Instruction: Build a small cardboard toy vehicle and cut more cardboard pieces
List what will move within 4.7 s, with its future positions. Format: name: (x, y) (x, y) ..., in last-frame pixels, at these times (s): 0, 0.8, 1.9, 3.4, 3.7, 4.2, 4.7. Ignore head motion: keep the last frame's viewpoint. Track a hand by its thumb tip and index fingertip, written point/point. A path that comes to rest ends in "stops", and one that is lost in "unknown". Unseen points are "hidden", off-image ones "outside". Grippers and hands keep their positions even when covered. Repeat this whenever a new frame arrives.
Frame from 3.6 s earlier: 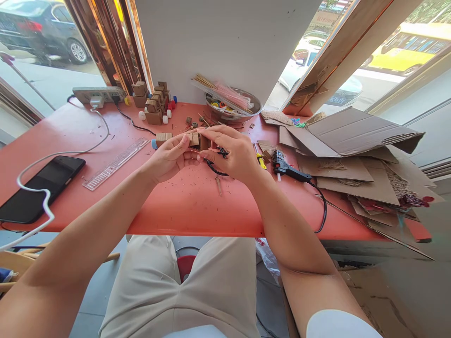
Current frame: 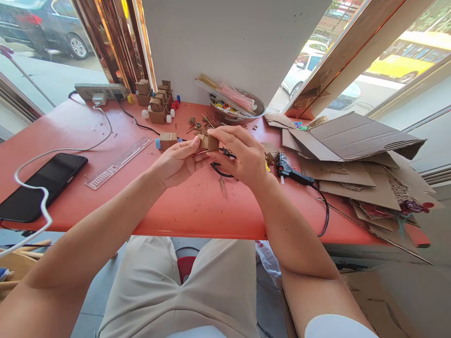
left hand: (202, 137)/(207, 139) (203, 132)/(204, 139) (206, 138)/(194, 140) (211, 145)/(202, 134) (206, 143)/(203, 137) (213, 147)/(206, 130) (216, 158)/(210, 142)
right hand: (208, 152)/(199, 132) (206, 154)/(201, 132) (208, 150)/(200, 129) (208, 155)/(200, 135) (206, 156)/(199, 136) (195, 152)/(203, 140) (199, 156)/(193, 139)

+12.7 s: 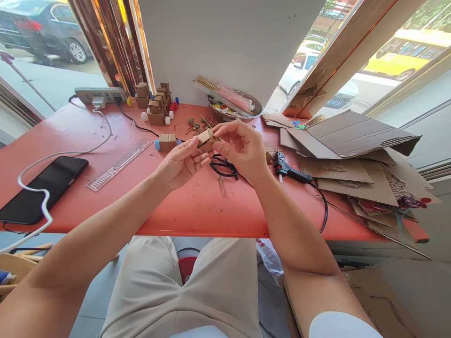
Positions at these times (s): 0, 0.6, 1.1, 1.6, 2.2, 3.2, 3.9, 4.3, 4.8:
small folded cardboard piece: (204, 138) (201, 138) (201, 138) (201, 140) (198, 144) (199, 168) (200, 178) stops
small folded cardboard piece: (210, 144) (208, 143) (208, 143) (210, 142) (224, 124) (216, 134) (203, 150) stops
left hand: (199, 136)/(207, 133) (197, 136)/(203, 135) (198, 136)/(203, 131) (198, 138)/(200, 138) (193, 128)/(198, 138) (204, 155)/(189, 171) (212, 149)/(199, 148) (210, 148)/(199, 147) (210, 147)/(204, 148)
right hand: (208, 146)/(212, 139) (207, 149)/(211, 142) (205, 148)/(208, 140) (200, 150)/(205, 137) (231, 120)/(229, 118) (215, 130)/(213, 128) (197, 148)/(207, 151) (201, 144)/(208, 150) (195, 146)/(210, 149)

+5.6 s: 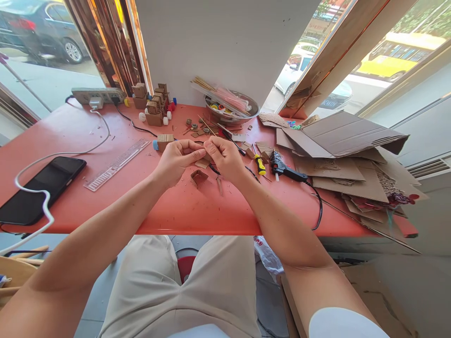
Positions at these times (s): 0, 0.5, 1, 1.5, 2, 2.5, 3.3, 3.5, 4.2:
small folded cardboard piece: (199, 177) (199, 177) (199, 177) (199, 177) (199, 177) (199, 177) (199, 177) (199, 177) (207, 164)
small folded cardboard piece: (204, 158) (197, 141) (205, 144) (205, 148) (207, 156) hidden hidden hidden (187, 153)
left hand: (215, 153)/(201, 151) (199, 140)/(188, 140) (210, 148)/(195, 145) (216, 151)/(198, 147) (219, 158)/(201, 175) (217, 149)/(197, 175) (211, 127)/(181, 166) (207, 131)/(185, 166) (191, 149)/(190, 143)
right hand: (195, 137)/(212, 154) (192, 155)/(192, 133) (189, 148)/(191, 140) (199, 136)/(209, 153) (205, 137)/(215, 164) (198, 139)/(203, 170) (189, 150)/(201, 170) (197, 145)/(199, 169) (207, 156)/(197, 159)

